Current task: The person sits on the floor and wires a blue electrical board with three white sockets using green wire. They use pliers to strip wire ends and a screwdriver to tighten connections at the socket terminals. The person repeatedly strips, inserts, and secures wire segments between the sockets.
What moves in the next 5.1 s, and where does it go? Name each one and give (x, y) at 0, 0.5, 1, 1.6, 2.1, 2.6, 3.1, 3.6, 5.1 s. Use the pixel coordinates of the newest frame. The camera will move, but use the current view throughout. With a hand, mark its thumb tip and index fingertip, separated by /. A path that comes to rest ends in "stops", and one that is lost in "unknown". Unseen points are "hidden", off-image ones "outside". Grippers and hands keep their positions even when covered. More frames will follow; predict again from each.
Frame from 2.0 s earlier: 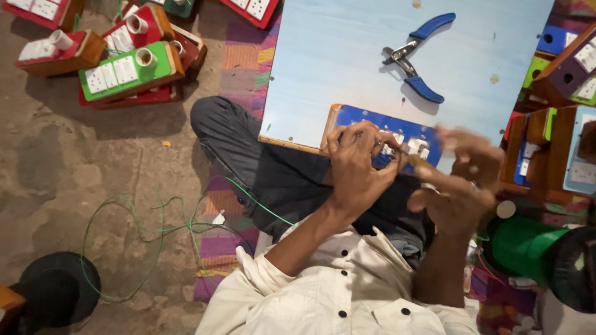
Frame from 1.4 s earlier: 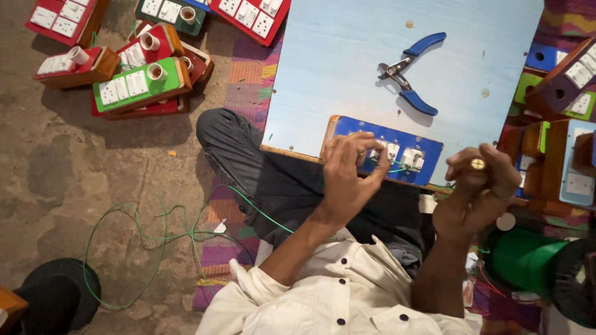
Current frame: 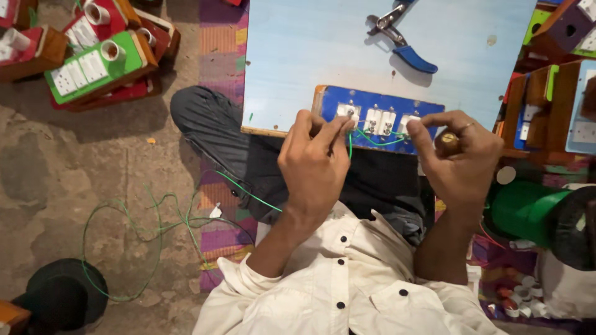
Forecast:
screwdriver with amber handle: (448, 142) (408, 143) (411, 140) (402, 141) (395, 139) (393, 140) (408, 144) (406, 143) hidden
short green wire: (352, 140) (350, 144) (361, 135) (354, 138) (361, 104) (372, 85) (376, 90) (320, 133) (329, 135)
left hand: (350, 125)/(346, 118) (356, 130)/(356, 119) (354, 122)/(357, 114) (352, 135)/(344, 115) (375, 86)/(396, 68) (367, 92)/(384, 62) (375, 104)/(390, 66) (291, 129)/(279, 133) (348, 142)/(349, 124)
right hand: (413, 124)/(425, 127) (376, 136)/(382, 119) (383, 131)/(385, 116) (383, 131)/(389, 126) (380, 128)/(391, 120) (378, 131)/(389, 122) (382, 133)/(387, 122) (381, 127)/(384, 123) (363, 154)/(351, 150)

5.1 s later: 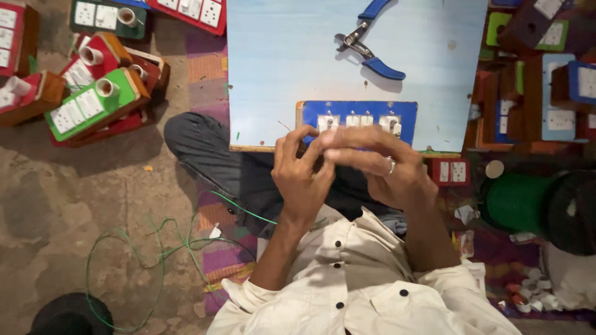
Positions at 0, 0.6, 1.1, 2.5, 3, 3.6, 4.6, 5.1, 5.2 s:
screwdriver with amber handle: hidden hidden (358, 142) (344, 97) (344, 97) (344, 97) (368, 134) (378, 150) (378, 151)
blue-handled pliers: (365, 43) (365, 43) (365, 43) hidden (373, 198) (362, 183) hidden hidden hidden
short green wire: (312, 144) (334, 139) (322, 142) (352, 144) stops
long green wire: (247, 210) (247, 210) (247, 210) (280, 208) (329, 180) (268, 187) (259, 177) stops
left hand: (331, 150)/(329, 133) (329, 148)/(324, 140) (309, 148)/(308, 141) (370, 214)/(384, 201) (360, 170)/(355, 160) (352, 172)/(323, 196) (323, 148)/(321, 137) (331, 148)/(324, 140) (330, 148)/(324, 140)
right hand: (342, 159)/(330, 155) (342, 160)/(343, 156) (341, 142)/(340, 119) (392, 66)/(406, 47) (391, 203)/(379, 176) (361, 198)/(363, 178) (349, 140)/(351, 133) stops

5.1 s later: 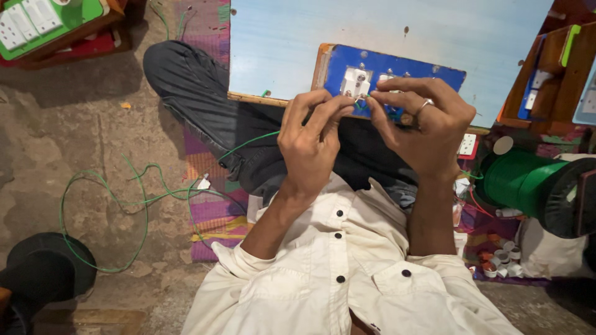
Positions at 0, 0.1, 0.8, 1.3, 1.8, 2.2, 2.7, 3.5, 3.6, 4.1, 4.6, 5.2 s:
screwdriver with amber handle: (407, 118) (407, 119) (405, 120) (404, 112) (404, 101) (419, 108) (395, 108) (391, 106) (391, 105) (389, 103) (394, 115) (417, 114)
long green wire: (268, 135) (268, 136) (272, 144) (281, 142) (276, 140) (275, 139) (275, 142) (277, 139) (278, 140) (278, 137) (278, 139) (282, 129)
left hand: (350, 108)/(345, 98) (349, 108)/(344, 98) (342, 111)/(355, 90) (378, 108)/(361, 81) (366, 99)/(363, 84) (369, 103)/(365, 87) (364, 98)/(362, 88) (348, 105)/(363, 86) (347, 107)/(364, 87) (362, 102)/(360, 73) (359, 98)/(354, 76) (386, 106)/(395, 98)
right hand: (372, 98)/(381, 93) (371, 98)/(379, 94) (374, 101)/(380, 97) (429, 108)/(469, 50) (429, 106)/(445, 112) (449, 118)/(461, 121) (404, 126)/(428, 109) (376, 134)/(382, 102) (386, 123)/(393, 101) (418, 109)/(404, 108) (389, 112)/(421, 94) (399, 120)/(407, 114)

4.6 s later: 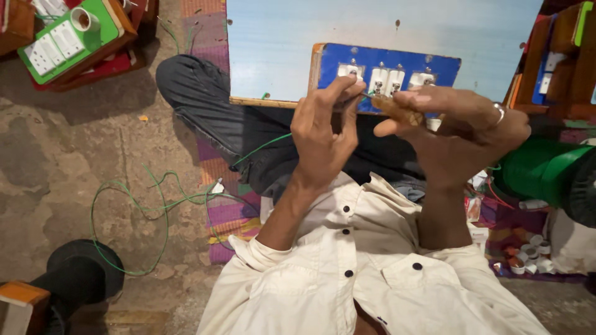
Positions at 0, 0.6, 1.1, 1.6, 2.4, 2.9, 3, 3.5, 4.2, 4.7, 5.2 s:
screwdriver with amber handle: (391, 108) (416, 105) (435, 103) (297, 186) (322, 101) (341, 35) stops
blue-handled pliers: hidden hidden hidden hidden hidden outside outside (405, 154) (390, 174) (374, 173) (399, 155)
long green wire: (277, 139) (278, 128) (283, 112) (250, 150) outside outside outside outside (375, 110) (313, 75) (317, 118)
left hand: (358, 94)/(350, 73) (384, 99)/(391, 90) (284, 117)/(259, 101) (279, 234)/(295, 215) (364, 107)/(367, 84) (362, 111)/(369, 82) (367, 113)/(368, 88) (383, 138)/(384, 124) (352, 89)/(370, 77) (299, 71)/(301, 61) (380, 134)/(378, 123)
right hand: (386, 105)/(416, 84) (395, 112)/(402, 105) (418, 109)/(429, 83) (293, 222)/(270, 160) outside outside outside (390, 162)/(398, 125) (378, 173)/(389, 171) (362, 178)/(366, 149) (378, 153)/(389, 124)

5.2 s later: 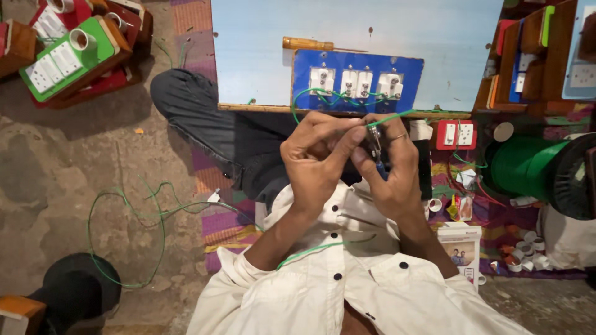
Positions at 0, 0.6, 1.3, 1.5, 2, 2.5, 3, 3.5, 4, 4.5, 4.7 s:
blue-handled pliers: (376, 151) (393, 146) (377, 134) (378, 133) (387, 133) (406, 114) outside stops
long green wire: (298, 119) (289, 123) (287, 110) (284, 109) (288, 109) (283, 102) (293, 91) (291, 110) (290, 125) (282, 132) (283, 131)
small green insulation piece: hidden hidden hidden hidden hidden (414, 79) (314, 20) stops
left hand: (358, 131)/(355, 121) (374, 146)/(358, 133) (360, 123)/(348, 120) (350, 112)/(350, 101) (373, 128)/(349, 132) (356, 111)/(329, 118) (340, 92)/(351, 107) (364, 136)/(380, 130) (364, 142)/(380, 127) (365, 165)/(381, 157) (361, 170)/(380, 159)
right hand: (358, 150)/(366, 122) (371, 141)/(385, 136) (361, 147)/(364, 115) (357, 133)/(372, 108) (368, 140)/(371, 121) (385, 136)/(389, 107) (363, 98)/(354, 76) (422, 127)/(408, 119) (441, 122)/(436, 134) (425, 156)/(404, 152) (428, 152)/(402, 154)

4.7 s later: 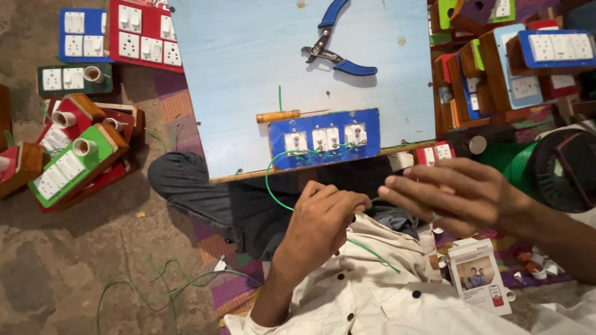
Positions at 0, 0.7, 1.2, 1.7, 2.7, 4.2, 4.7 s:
screwdriver with amber handle: (287, 115) (287, 115) (287, 115) (287, 115) (398, 136) hidden hidden
long green wire: (272, 194) (273, 178) (271, 186) (260, 178) (314, 172) hidden hidden
left hand: (350, 214)/(364, 201) (341, 196)/(347, 181) (346, 197)/(350, 182) (279, 206)/(283, 191) (337, 145)/(319, 138) (336, 154)/(334, 122) unknown
right hand: (405, 185)/(381, 192) (400, 165)/(404, 173) (387, 180)/(389, 170) (367, 120)/(376, 120) (384, 132)/(384, 117) unknown

